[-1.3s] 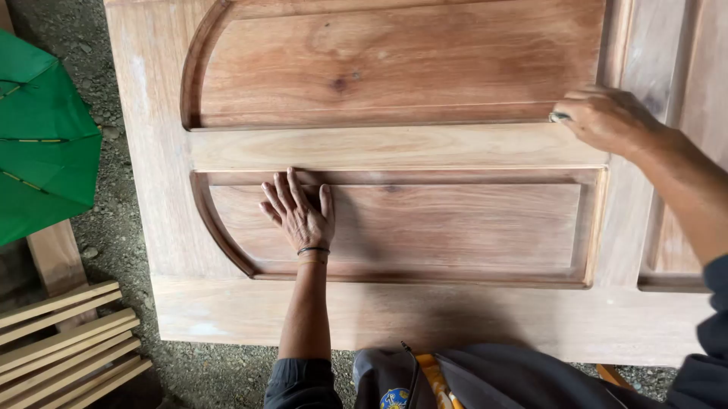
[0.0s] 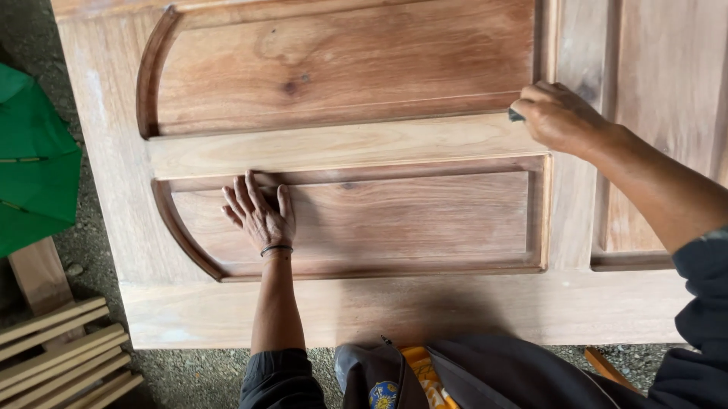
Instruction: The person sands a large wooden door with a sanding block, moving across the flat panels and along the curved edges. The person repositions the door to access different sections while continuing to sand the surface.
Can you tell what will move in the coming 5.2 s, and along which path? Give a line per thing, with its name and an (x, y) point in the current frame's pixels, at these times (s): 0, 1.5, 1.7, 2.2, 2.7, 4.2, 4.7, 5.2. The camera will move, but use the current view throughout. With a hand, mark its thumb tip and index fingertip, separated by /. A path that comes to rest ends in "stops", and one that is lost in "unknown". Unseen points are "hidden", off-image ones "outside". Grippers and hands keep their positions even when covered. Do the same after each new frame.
dark gray sanding block: (518, 114) (202, 126) (295, 126) (196, 134) (469, 116) (429, 129) (560, 102) (556, 89)
left hand: (282, 188)/(246, 173) (163, 205)/(122, 197) (161, 210)/(119, 201) (161, 205)/(123, 200) (175, 183)/(146, 175) (367, 139)/(356, 115) stops
right hand: (542, 114)/(520, 118) (198, 122)/(205, 126) (302, 129)/(287, 123) (195, 136)/(200, 139) (482, 121)/(457, 111) (427, 135)/(432, 140) (543, 94)/(560, 96) (547, 79)/(570, 85)

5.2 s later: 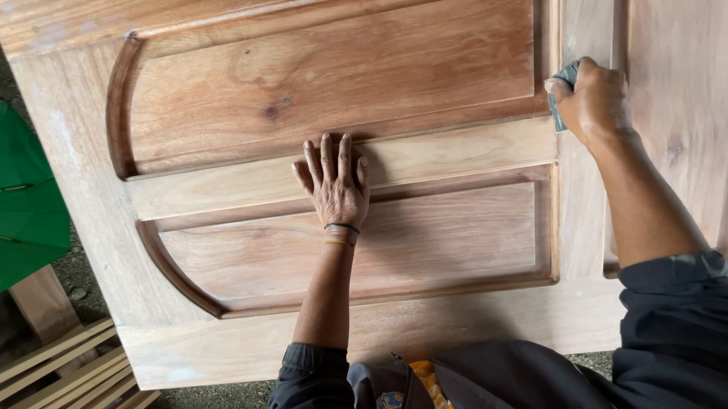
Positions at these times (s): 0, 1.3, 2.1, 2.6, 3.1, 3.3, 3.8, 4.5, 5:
dark gray sanding block: (562, 91) (361, 134) (212, 161) (166, 162) (139, 168) (157, 166) (188, 162) (141, 167) (164, 166)
left hand: (361, 160)/(347, 136) (149, 236)/(113, 237) (142, 232)/(92, 230) (139, 234)/(84, 228) (134, 234)/(87, 230) stops
right hand: (552, 81)/(577, 86) (356, 134)/(353, 129) (205, 162)/(209, 163) (168, 168)/(163, 164) (136, 167)/(139, 169) (153, 168)/(154, 169) (186, 159)/(186, 164) (145, 160)/(135, 166) (160, 160)/(158, 167)

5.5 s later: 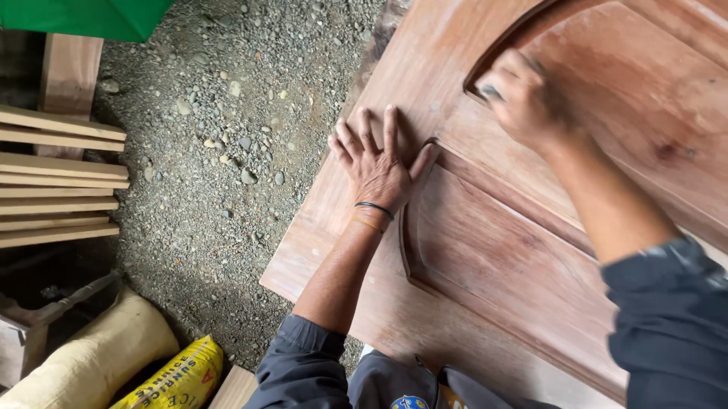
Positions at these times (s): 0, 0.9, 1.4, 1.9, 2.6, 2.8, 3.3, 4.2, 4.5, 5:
dark gray sanding block: (490, 92) (564, 130) (550, 115) (670, 195) outside (642, 183) (692, 216) outside (713, 222) (492, 84)
left hand: (434, 149)/(392, 109) (433, 148)/(390, 106) (433, 146)/(389, 106) (433, 146)/(391, 107) (517, 198)/(472, 167) (516, 196)/(471, 167) (515, 193)/(473, 166) (521, 193)/(477, 166) (511, 190)/(469, 164) (521, 198)/(478, 169)
right hand: (490, 87)/(486, 90) (582, 129)/(557, 128) (561, 118)/(532, 111) (676, 193)/(661, 188) outside/(725, 231) (650, 170)/(649, 181) (700, 212)/(685, 211) outside (721, 211)/(710, 216) (495, 79)/(504, 83)

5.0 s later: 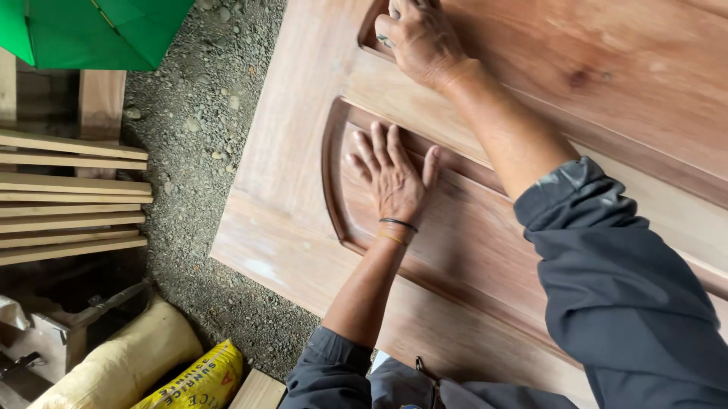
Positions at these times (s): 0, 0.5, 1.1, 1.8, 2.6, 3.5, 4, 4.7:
dark gray sanding block: (386, 41) (403, 48) (588, 180) outside outside outside outside outside
left hand: (437, 153)/(391, 128) (438, 160)/(399, 128) (560, 198)/(562, 153) outside outside outside outside outside
right hand: (387, 36)/(396, 38) (401, 38)/(402, 48) (576, 169)/(599, 151) outside outside outside outside outside

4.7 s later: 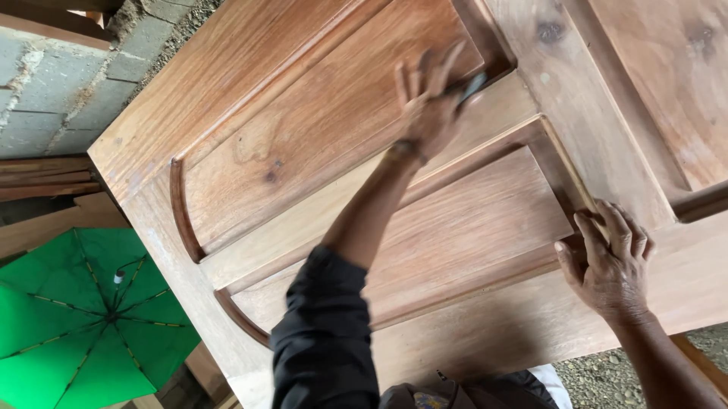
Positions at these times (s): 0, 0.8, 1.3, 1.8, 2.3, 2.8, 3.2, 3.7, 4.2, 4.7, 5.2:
dark gray sanding block: (471, 87) (494, 68) (487, 74) (357, 151) (502, 72) (504, 66) (462, 29) (475, 46) (550, 136) (494, 18) (510, 50)
left hand: (477, 90)/(485, 97) (507, 80)/(492, 90) (496, 86)/(506, 65) (364, 157)/(366, 141) (506, 81)/(511, 66) (511, 74)/(493, 86) (466, 40)/(465, 34) (467, 38)/(454, 39) (535, 124)/(520, 121) (329, 164)/(304, 151) (327, 163)/(300, 151)
right hand: (559, 242)/(578, 214) (554, 243)/(578, 213) (557, 246)/(580, 216) (558, 240)/(580, 213) (558, 242)/(579, 215) (556, 242)/(578, 213) (563, 244)/(584, 213) (568, 242)/(588, 213) (521, 139)/(528, 127) (486, 36)/(515, 18) (495, 63)/(524, 51)

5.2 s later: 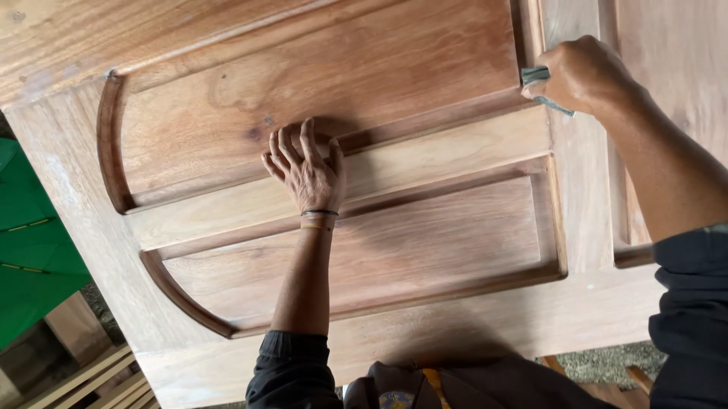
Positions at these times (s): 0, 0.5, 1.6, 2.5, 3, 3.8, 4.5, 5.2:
dark gray sanding block: (539, 84) (544, 68) (527, 75) (151, 191) (142, 190) (174, 184) (214, 206) (82, 305)
left hand: (334, 142)/(307, 120) (334, 144)/(309, 119) (332, 146)/(308, 122) (119, 239)/(79, 240) (106, 243)/(72, 240) (141, 204)/(65, 196) (113, 225)/(129, 220) (68, 287)/(76, 281)
right hand: (523, 92)/(550, 89) (526, 81)/(549, 59) (506, 80)/(527, 69) (148, 188)/(152, 187) (140, 185)/(142, 187) (166, 180)/(171, 176) (202, 200)/(213, 186) (77, 304)/(67, 294)

